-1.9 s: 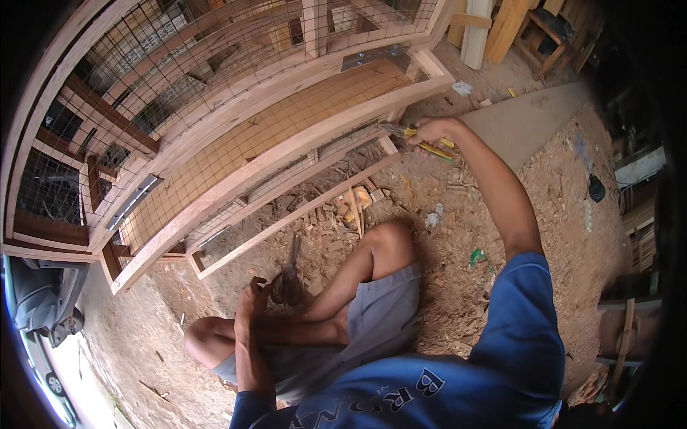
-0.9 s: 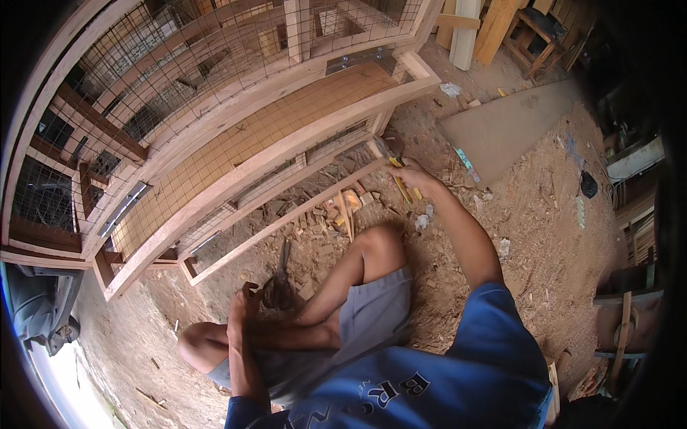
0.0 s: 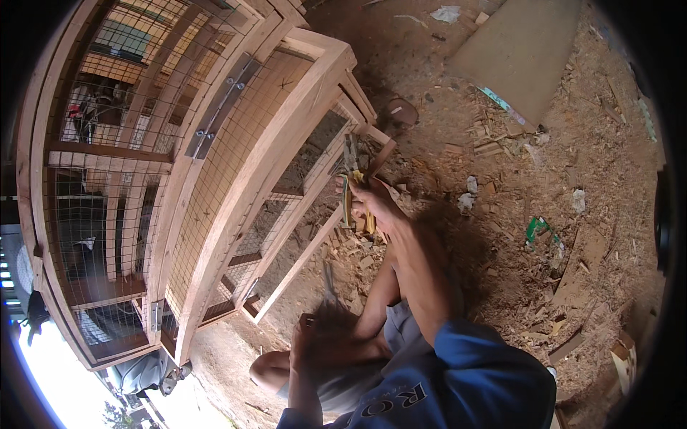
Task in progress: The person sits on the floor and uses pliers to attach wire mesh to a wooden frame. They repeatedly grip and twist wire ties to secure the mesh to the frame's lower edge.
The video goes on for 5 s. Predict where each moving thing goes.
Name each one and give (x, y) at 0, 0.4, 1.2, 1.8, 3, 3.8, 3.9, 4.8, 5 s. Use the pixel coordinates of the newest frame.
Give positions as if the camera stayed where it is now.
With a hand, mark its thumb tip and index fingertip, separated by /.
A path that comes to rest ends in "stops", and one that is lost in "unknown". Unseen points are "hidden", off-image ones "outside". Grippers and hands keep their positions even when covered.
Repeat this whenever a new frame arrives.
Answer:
pliers with green and yellow handles: (353, 182) (362, 174) (373, 169) (378, 167) (382, 164) (382, 164) (380, 164) (392, 169) (388, 164)
right hand: (348, 180)/(341, 177) (354, 173)/(350, 172) (373, 161)/(365, 172) (375, 162)/(367, 165) (381, 157)/(369, 168) (379, 153)/(365, 166) (380, 151)/(360, 165) (391, 163)/(382, 172) (388, 152)/(372, 168)

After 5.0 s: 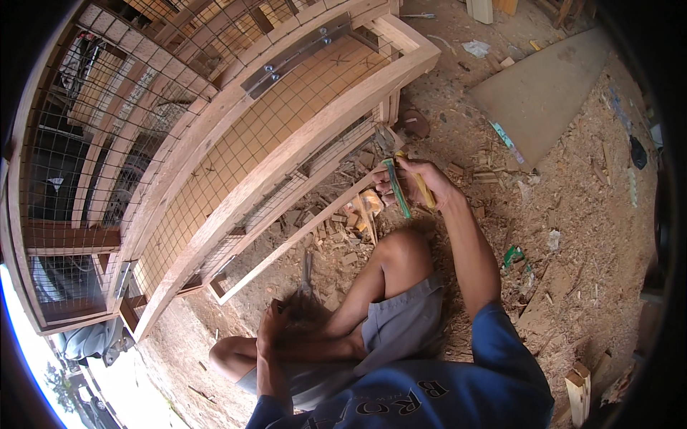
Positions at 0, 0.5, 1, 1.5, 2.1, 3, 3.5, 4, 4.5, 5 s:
pliers with green and yellow handles: (397, 167) (398, 167) (400, 160) (403, 157) (394, 166) (411, 138) stops
right hand: (401, 157)/(380, 167) (398, 164)/(387, 173) (402, 151)/(386, 161) (404, 149)/(390, 163) (398, 160)/(379, 167) (427, 147)/(415, 120) (423, 151)/(411, 119) stops

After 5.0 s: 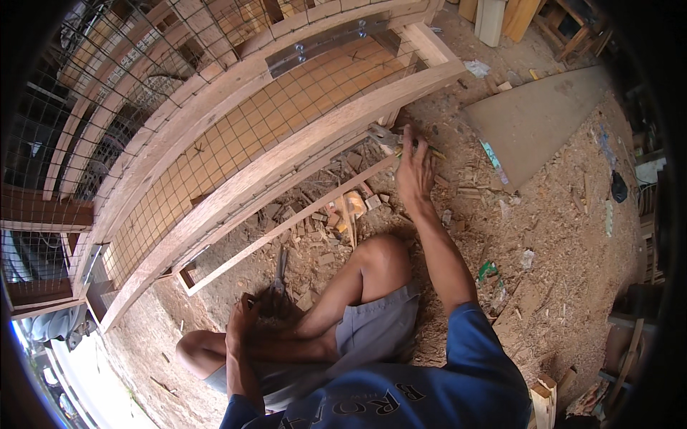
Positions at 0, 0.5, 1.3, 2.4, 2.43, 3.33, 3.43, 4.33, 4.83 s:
pliers with green and yellow handles: (403, 145) (401, 145) (399, 147) (392, 176) (392, 175) (401, 167) (402, 165) (401, 170) (410, 158)
right hand: (409, 157)/(410, 127) (409, 153)/(413, 129) (405, 154)/(410, 140) (382, 175)/(381, 182) (383, 173)/(382, 180) (390, 163)/(388, 170) (391, 162)/(389, 168) (388, 164)/(385, 165) (399, 162)/(401, 157)

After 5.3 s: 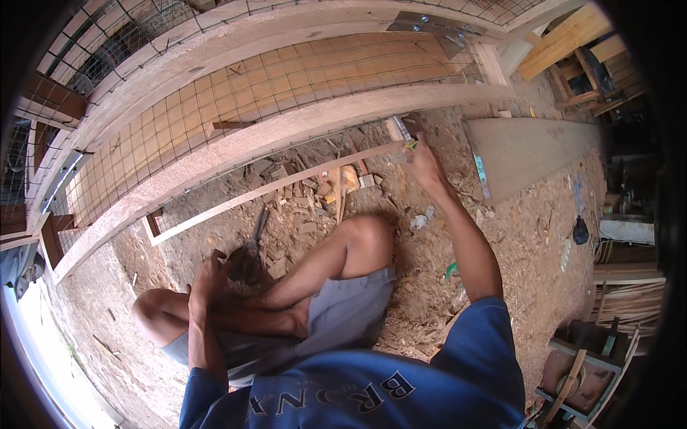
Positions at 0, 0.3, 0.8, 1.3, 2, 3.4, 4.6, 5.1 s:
pliers with green and yellow handles: (410, 146) (403, 154) (408, 155) (413, 159) (408, 153) (415, 149) (408, 145) (335, 225)
left hand: (227, 263)/(222, 257) (233, 258)/(227, 253) (409, 144)/(406, 153) (417, 136)/(417, 145) (411, 130)/(405, 141) (418, 127)/(415, 139) (415, 142)/(389, 128) (345, 231)/(333, 207)
right hand: (404, 151)/(412, 141) (393, 151)/(390, 155) (396, 159)/(394, 156) (415, 184)/(409, 176) (415, 176)/(411, 165) (417, 168)/(417, 162) (432, 167)/(430, 176) (401, 171)/(396, 168)

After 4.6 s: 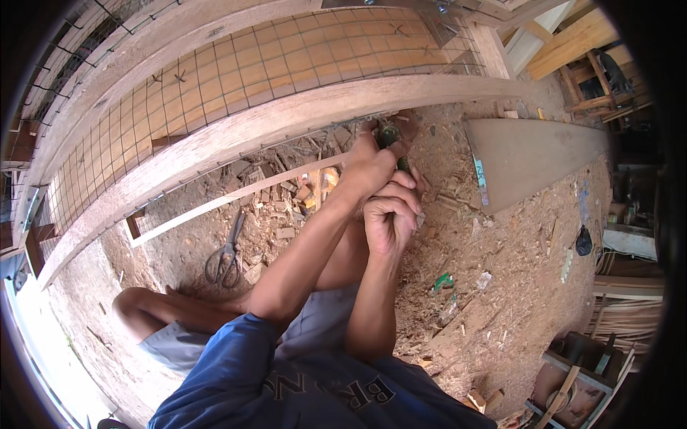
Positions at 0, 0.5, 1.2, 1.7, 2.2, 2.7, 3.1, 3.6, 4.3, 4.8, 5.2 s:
pliers with green and yellow handles: (393, 148) (313, 232) (292, 258) (292, 259) (294, 258) (293, 257) (293, 257) (293, 257) (304, 302) (458, 415) (523, 278)
left hand: (401, 144)/(375, 128) (323, 239)/(312, 212) (302, 266)/(290, 243) (302, 266)/(290, 241) (303, 265)/(291, 241) (302, 265)/(292, 240) (302, 264)/(292, 240) (300, 264)/(291, 240) (312, 319)/(289, 279) (276, 334)/(271, 308) (281, 301)/(279, 287)
right hand: (419, 174)/(415, 186) (387, 175)/(383, 171) (374, 116)/(374, 107) (385, 117)/(377, 103) (386, 119)/(377, 102) (387, 120)/(376, 105) (385, 119)/(377, 104) (385, 120)/(382, 107) (283, 342)/(280, 303) outside/(420, 374) (510, 313)/(499, 266)

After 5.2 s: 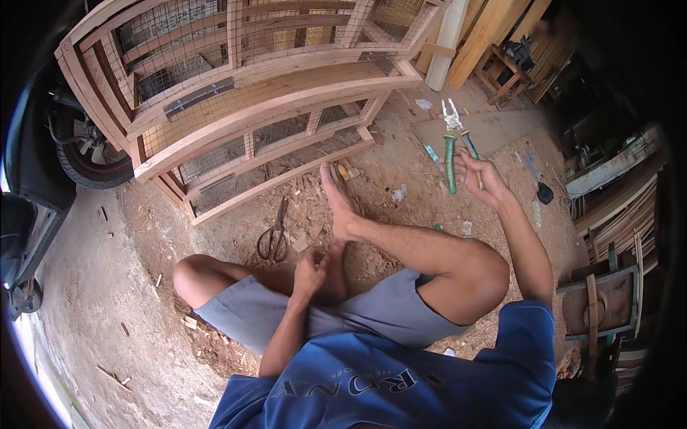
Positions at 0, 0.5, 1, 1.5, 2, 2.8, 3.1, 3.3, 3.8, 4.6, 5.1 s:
pliers with green and yellow handles: (457, 139) (383, 150) (381, 136) (374, 137) (372, 138) (372, 139) (372, 138) (372, 139) (368, 151) (364, 144) (357, 159)
left hand: (327, 257)/(322, 250) (281, 267)/(279, 259) (217, 265)/(211, 254) (215, 264)/(213, 262) stops
right hand: (461, 152)/(447, 147) (383, 152)/(383, 158) (383, 143)/(382, 145) (376, 141)/(373, 145) (375, 141)/(370, 144) (369, 142)/(367, 146) (368, 143)/(369, 147) (367, 144)/(370, 148) (371, 155)/(365, 154) (360, 148)/(360, 150) (363, 162)/(357, 161)

